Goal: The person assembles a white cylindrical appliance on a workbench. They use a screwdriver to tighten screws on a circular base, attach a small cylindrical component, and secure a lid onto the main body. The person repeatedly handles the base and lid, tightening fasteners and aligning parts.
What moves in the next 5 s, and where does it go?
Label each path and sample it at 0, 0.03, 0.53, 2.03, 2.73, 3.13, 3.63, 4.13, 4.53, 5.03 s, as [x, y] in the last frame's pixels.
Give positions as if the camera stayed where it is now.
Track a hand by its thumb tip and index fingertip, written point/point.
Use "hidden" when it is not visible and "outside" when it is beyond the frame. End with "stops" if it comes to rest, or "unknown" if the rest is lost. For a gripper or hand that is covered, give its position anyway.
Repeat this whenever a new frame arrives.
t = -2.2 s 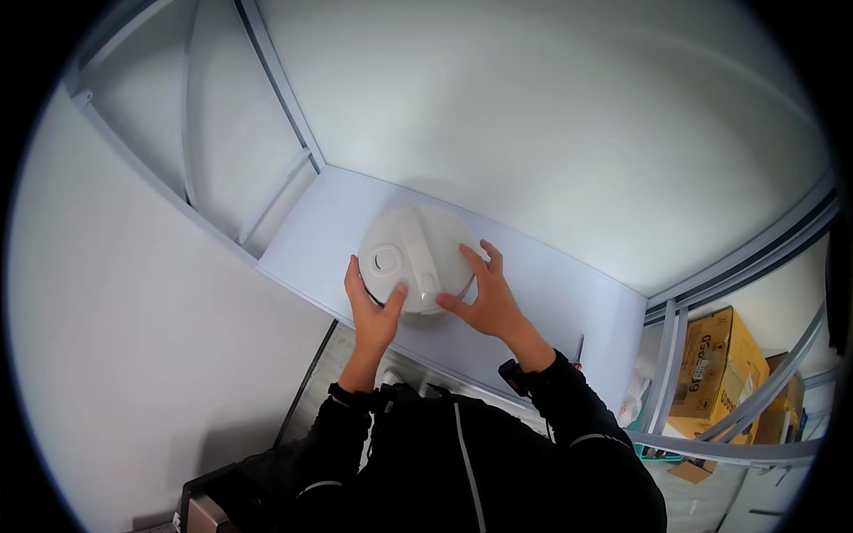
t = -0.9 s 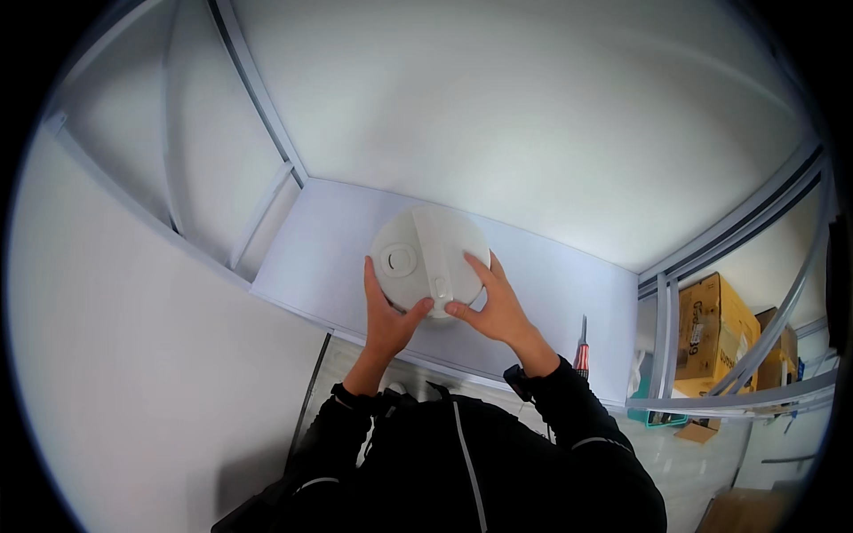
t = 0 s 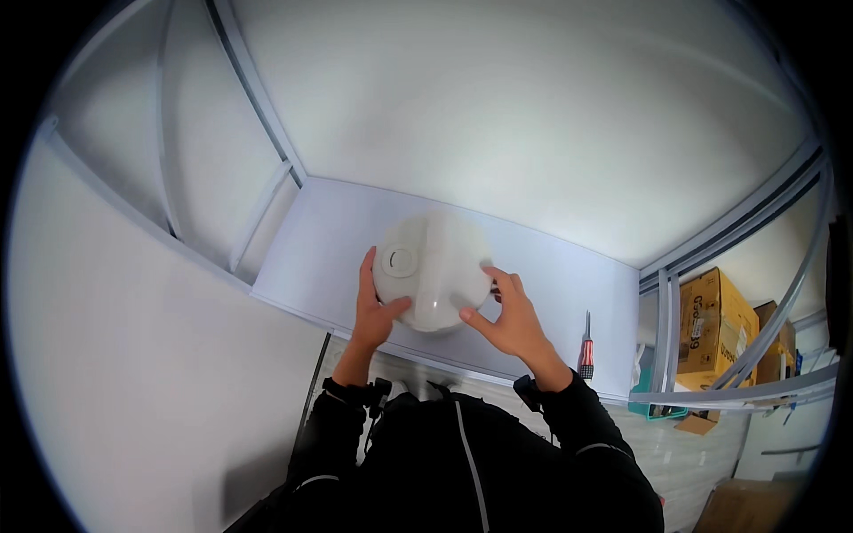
round white cooker lid: [432, 270] [431, 271] [421, 275] [447, 256] [516, 221] stops
red-handled screwdriver: [586, 350] [586, 350] [586, 350] hidden hidden hidden [587, 339] [551, 361] [465, 336] [451, 295]
left hand: [410, 301]/[375, 251] [403, 300]/[376, 248] [389, 278]/[375, 239] [402, 292]/[391, 252] [402, 284]/[401, 262] [494, 330]/[502, 323] [532, 358]/[536, 355] [528, 355]/[529, 344] [431, 327]/[425, 327] [419, 336]/[418, 269]
right hand: [460, 316]/[483, 270] [461, 316]/[485, 272] [416, 303]/[424, 261] [472, 218]/[468, 234] [579, 204]/[550, 200] [557, 293]/[563, 284] [561, 358]/[583, 341] [559, 375]/[551, 349] [481, 363]/[486, 311] [446, 303]/[475, 282]

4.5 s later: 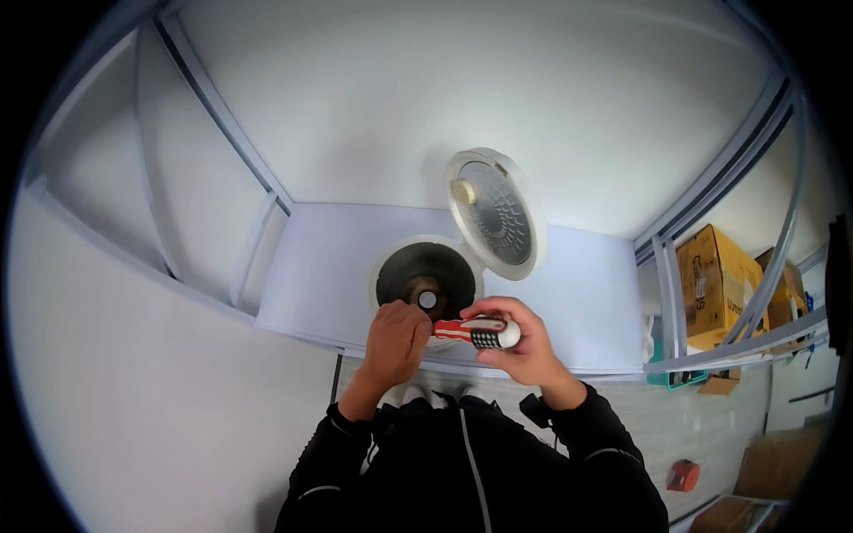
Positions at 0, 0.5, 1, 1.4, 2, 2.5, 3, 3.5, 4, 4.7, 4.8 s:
white rice cooker body: [426, 288] [426, 288] [426, 288] [426, 288] [426, 288] [426, 288] [426, 288] [426, 288] [431, 295] [451, 294] [457, 298]
round white cooker lid: [496, 213] [496, 213] [496, 213] [496, 213] [507, 206] [463, 238] [444, 277] [444, 277] [443, 280] [448, 284] [452, 287]
red-handled screwdriver: [460, 330] [432, 291] [431, 291] [431, 289] [566, 229] [496, 262] [451, 316] [439, 288] [516, 278] [543, 287] [546, 289]
left hand: [430, 328]/[425, 330] [421, 339]/[410, 275] [419, 349]/[413, 278] [417, 348]/[411, 274] [429, 339]/[427, 285] [399, 281]/[383, 240] [400, 285]/[390, 251] [400, 285]/[397, 254] [397, 282]/[402, 248] [466, 297]/[461, 260] [475, 298]/[462, 257]
right hand: [481, 354]/[478, 303] [442, 304]/[467, 278] [435, 303]/[458, 279] [436, 302]/[459, 278] [552, 256]/[579, 242] [496, 292]/[497, 295] [454, 347]/[447, 345] [441, 329]/[437, 321] [506, 310]/[507, 303] [533, 310]/[536, 294] [540, 310]/[542, 290]

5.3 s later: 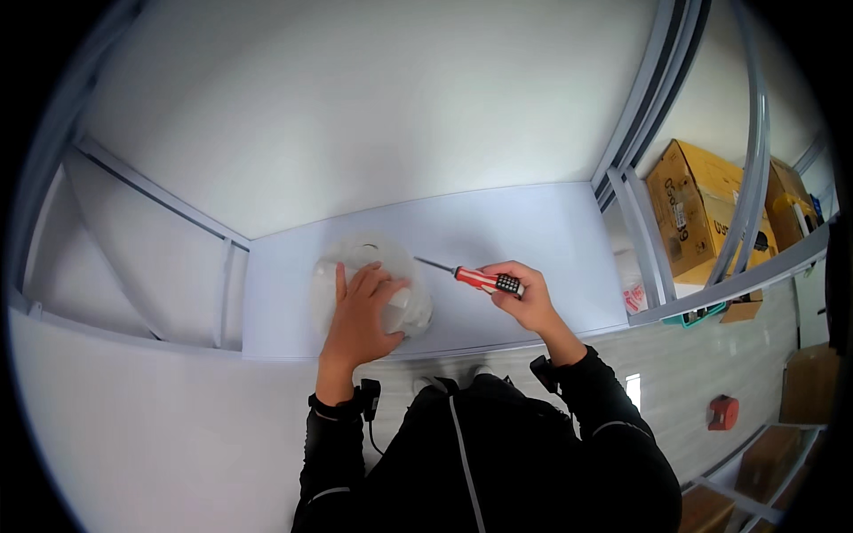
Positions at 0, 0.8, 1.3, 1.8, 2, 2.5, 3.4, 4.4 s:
red-handled screwdriver: [473, 277] [491, 315] [489, 323] [482, 334] [479, 335] [477, 335] [466, 335] [455, 318]
left hand: [397, 332]/[406, 286] [422, 328]/[409, 281] [426, 326]/[416, 278] [424, 324]/[418, 278] [423, 324]/[416, 278] [419, 326]/[412, 279] [414, 323]/[404, 277] [405, 323]/[396, 278]
right hand: [495, 292]/[485, 272] [507, 329]/[495, 310] [507, 337]/[493, 320] [495, 351]/[485, 333] [492, 352]/[479, 329] [489, 351]/[473, 331] [480, 344]/[462, 330] [479, 333]/[457, 317]

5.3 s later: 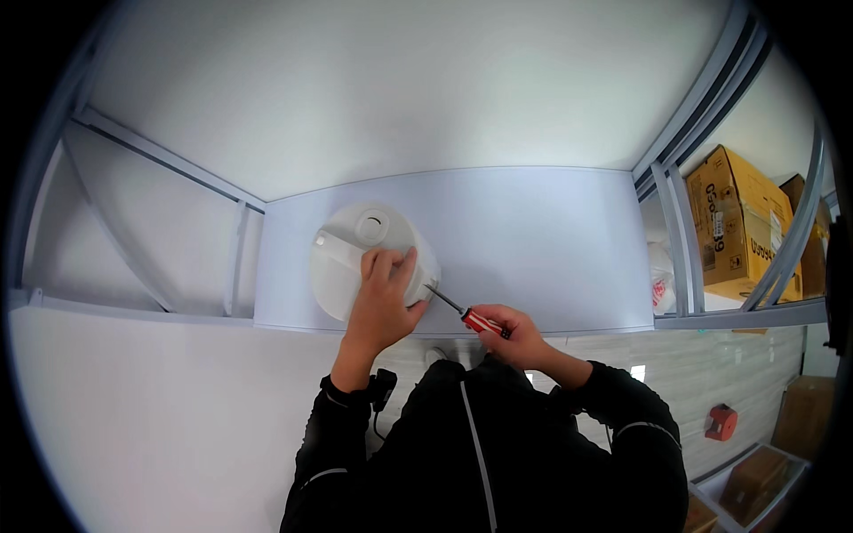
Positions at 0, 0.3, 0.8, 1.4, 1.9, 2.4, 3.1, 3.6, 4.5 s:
round white cooker lid: [368, 263] [368, 263] [368, 263] [359, 261] [343, 258] [273, 251] [485, 288] [522, 269] [518, 292]
red-handled screwdriver: [473, 318] [474, 314] [455, 306] [469, 296] [470, 282] [471, 258] [562, 241] [603, 275] [587, 322]
small cream cylindrical valve cap: hidden hidden hidden hidden hidden hidden [518, 243] [552, 234] [552, 267]
left hand: [420, 302]/[414, 255] [419, 303]/[412, 254] [417, 302]/[410, 253] [415, 305]/[409, 254] [396, 298]/[387, 244] [317, 306]/[269, 250] [437, 346]/[448, 234] [441, 241]/[465, 222] [479, 317]/[453, 263]
right hand: [482, 330]/[470, 308] [479, 329]/[470, 306] [466, 326]/[453, 304] [489, 312]/[461, 293] [499, 296]/[465, 277] [472, 283]/[467, 250] [527, 258]/[538, 244] [572, 280]/[583, 275] [558, 323]/[574, 316]

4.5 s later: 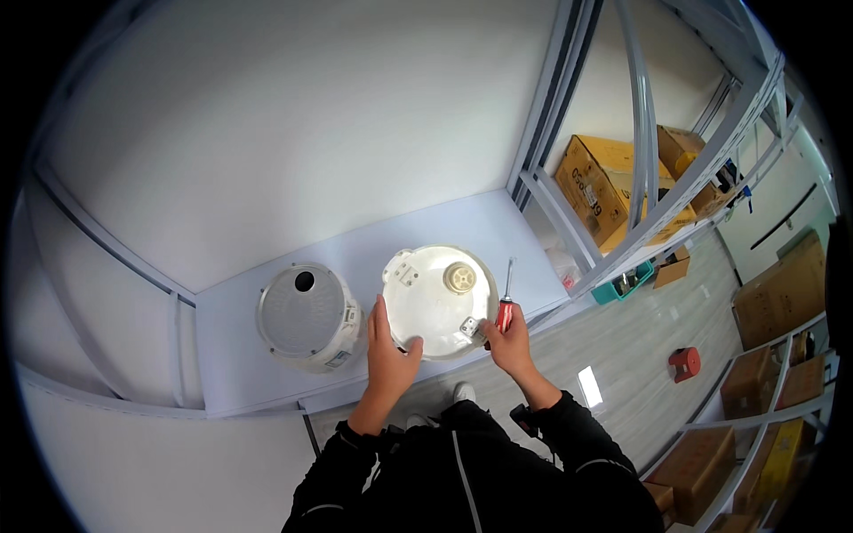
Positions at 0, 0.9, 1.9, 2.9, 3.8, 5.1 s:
round white cooker lid: [439, 301] [474, 280] [450, 294] stops
red-handled screwdriver: [505, 309] [501, 294] [470, 266] stops
small cream cylindrical valve cap: [460, 277] [485, 271] [457, 291] [462, 295] [517, 280] [524, 261]
translucent sealing ring: hidden hidden hidden hidden [464, 300] [520, 292]
left hand: [413, 337]/[378, 296] [436, 306]/[423, 276] [443, 309]/[424, 285] [467, 331]/[452, 296] [473, 308]/[453, 292] [504, 303]/[490, 283]
right hand: [482, 321]/[493, 312] [502, 307]/[502, 298] [477, 280]/[473, 264] [472, 298]/[465, 285] [521, 292]/[521, 275] [524, 294]/[520, 281]

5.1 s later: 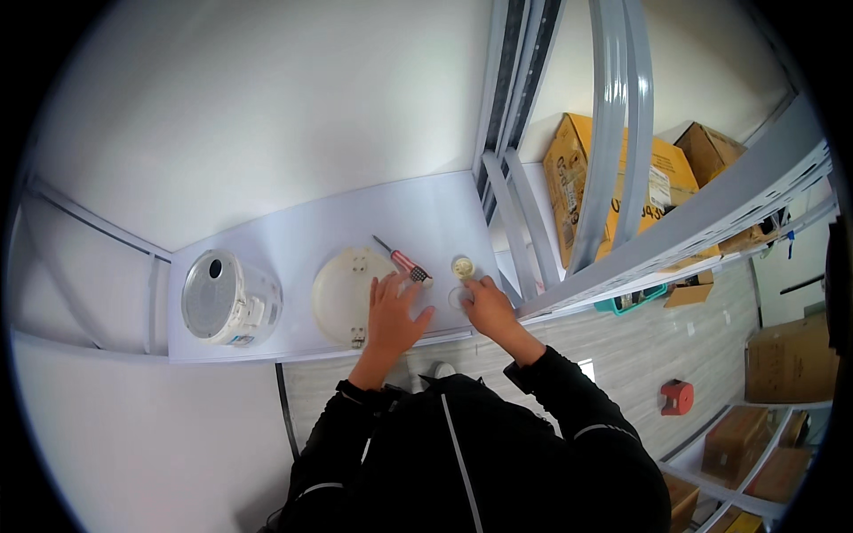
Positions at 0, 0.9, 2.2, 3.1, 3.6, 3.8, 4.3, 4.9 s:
round white cooker lid: [357, 297] [354, 294] [349, 279] stops
red-handled screwdriver: [403, 261] [407, 261] [378, 290] [371, 293] stops
translucent sealing ring: [460, 298] hidden [433, 292] stops
left hand: [428, 311]/[417, 285] [377, 308]/[368, 289] [394, 320]/[400, 299] [393, 321]/[401, 301] [392, 322]/[399, 303] stops
right hand: [465, 301]/[467, 284] [420, 286]/[428, 268] [383, 294]/[407, 274] [385, 301]/[396, 278] [383, 303]/[392, 286] [385, 301]/[397, 285] [389, 303]/[399, 285] [391, 305]/[392, 283]

